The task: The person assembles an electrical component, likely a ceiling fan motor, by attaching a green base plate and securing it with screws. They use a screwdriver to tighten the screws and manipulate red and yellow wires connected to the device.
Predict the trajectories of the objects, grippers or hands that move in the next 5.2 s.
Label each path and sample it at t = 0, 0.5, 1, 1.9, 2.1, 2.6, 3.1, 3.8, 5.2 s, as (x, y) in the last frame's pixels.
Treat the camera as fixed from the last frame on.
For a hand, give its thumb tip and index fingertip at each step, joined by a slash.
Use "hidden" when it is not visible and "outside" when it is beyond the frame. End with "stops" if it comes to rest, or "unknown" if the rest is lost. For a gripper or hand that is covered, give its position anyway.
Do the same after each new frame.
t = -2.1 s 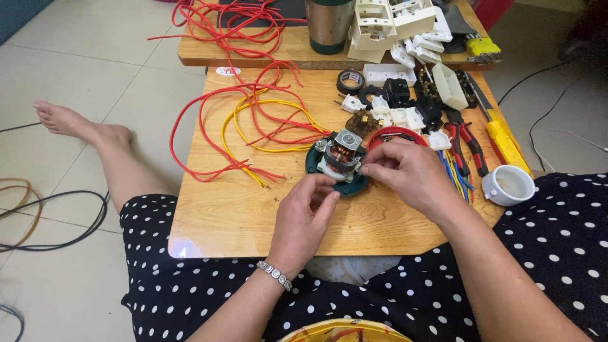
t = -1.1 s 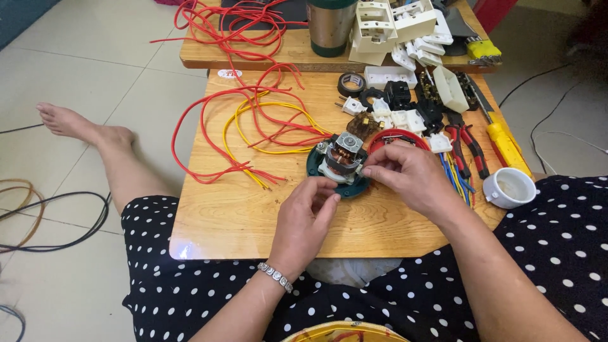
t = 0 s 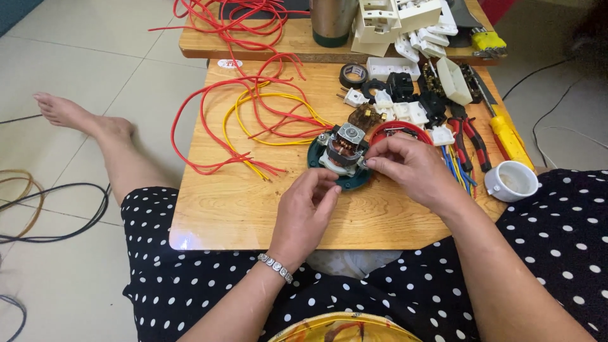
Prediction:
electric motor with green base plate: (342, 155) (341, 156) (341, 156) (351, 182) (352, 181) (354, 180) (361, 182) (341, 139) (334, 134)
orange screwdriver: hidden hidden hidden (443, 179) (437, 173) (447, 154) (450, 137) (379, 148) (372, 150)
left hand: (339, 190)/(337, 179) (337, 190)/(336, 179) (338, 196)/(339, 186) (320, 179)/(326, 157) (322, 173)/(318, 155) (368, 152)/(321, 152) (391, 183)/(332, 157) (367, 168)/(325, 93) (359, 162)/(318, 88)
right hand: (370, 167)/(369, 161) (367, 168)/(370, 161) (378, 157)/(367, 149) (444, 162)/(455, 166) (442, 167)/(450, 168) (450, 169)/(456, 160) (455, 154)/(459, 145) (388, 168)/(381, 159) (383, 166)/(372, 168)

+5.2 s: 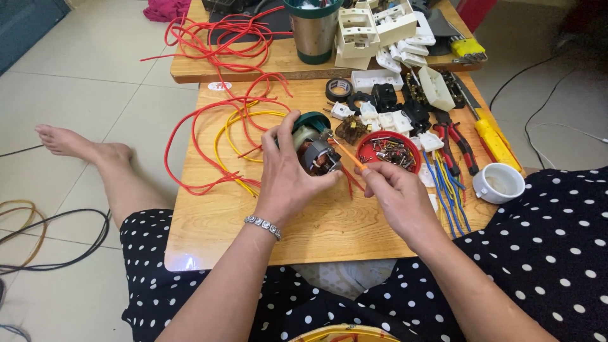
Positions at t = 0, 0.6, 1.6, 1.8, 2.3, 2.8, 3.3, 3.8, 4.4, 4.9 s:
orange screwdriver: (354, 161) (355, 163) (360, 177) (362, 170) (363, 179) (361, 172) (363, 179) (360, 169) (357, 170) (351, 171)
left hand: (343, 173)/(298, 105) (341, 176)/(299, 108) (341, 180)/(301, 111) (342, 181)/(302, 111) (341, 181)/(303, 112) (341, 182)/(301, 112) stops
right hand: (366, 175)/(356, 177) (368, 174)/(358, 176) (369, 171)/(359, 184) (358, 184)/(366, 167) (368, 167)/(361, 177) (359, 187)/(360, 167) (367, 171)/(359, 170) (358, 183)/(357, 169) (358, 184)/(359, 171) (361, 170)/(358, 175)

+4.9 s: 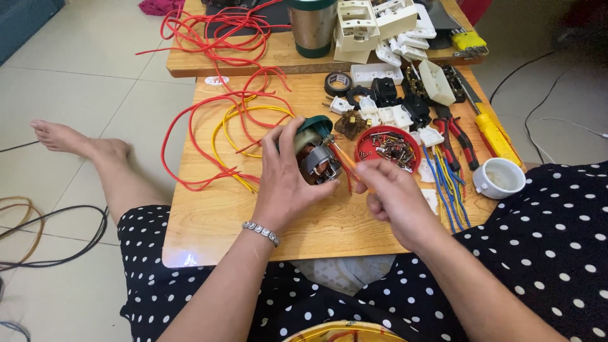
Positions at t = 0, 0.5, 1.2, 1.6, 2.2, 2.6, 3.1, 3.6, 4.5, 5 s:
orange screwdriver: (351, 167) (361, 179) (362, 177) (357, 166) (356, 170) (353, 166) (349, 159) (360, 164) (355, 172) (348, 167)
right hand: (361, 166)/(358, 172) (360, 165)/(353, 173) (364, 165)/(362, 169) (357, 181)/(361, 170) (351, 185)/(353, 166) (363, 171)/(356, 167) (356, 171)/(354, 164) (364, 177)/(354, 156) (366, 170)/(354, 170) (356, 175)/(352, 171)

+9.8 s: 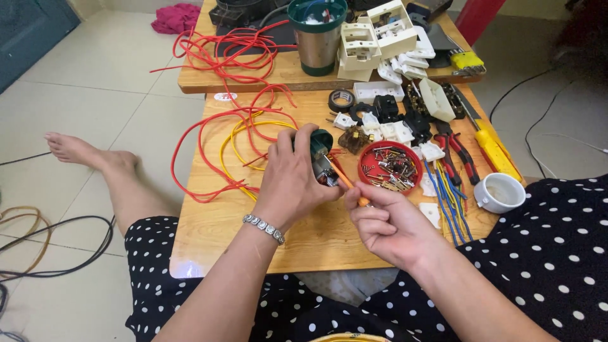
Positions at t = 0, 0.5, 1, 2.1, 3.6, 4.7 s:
right hand: (360, 185)/(355, 184) (356, 179)/(352, 182) (351, 191)/(347, 177) (353, 181)/(352, 188) (344, 180)/(346, 186) (346, 193)/(340, 176)

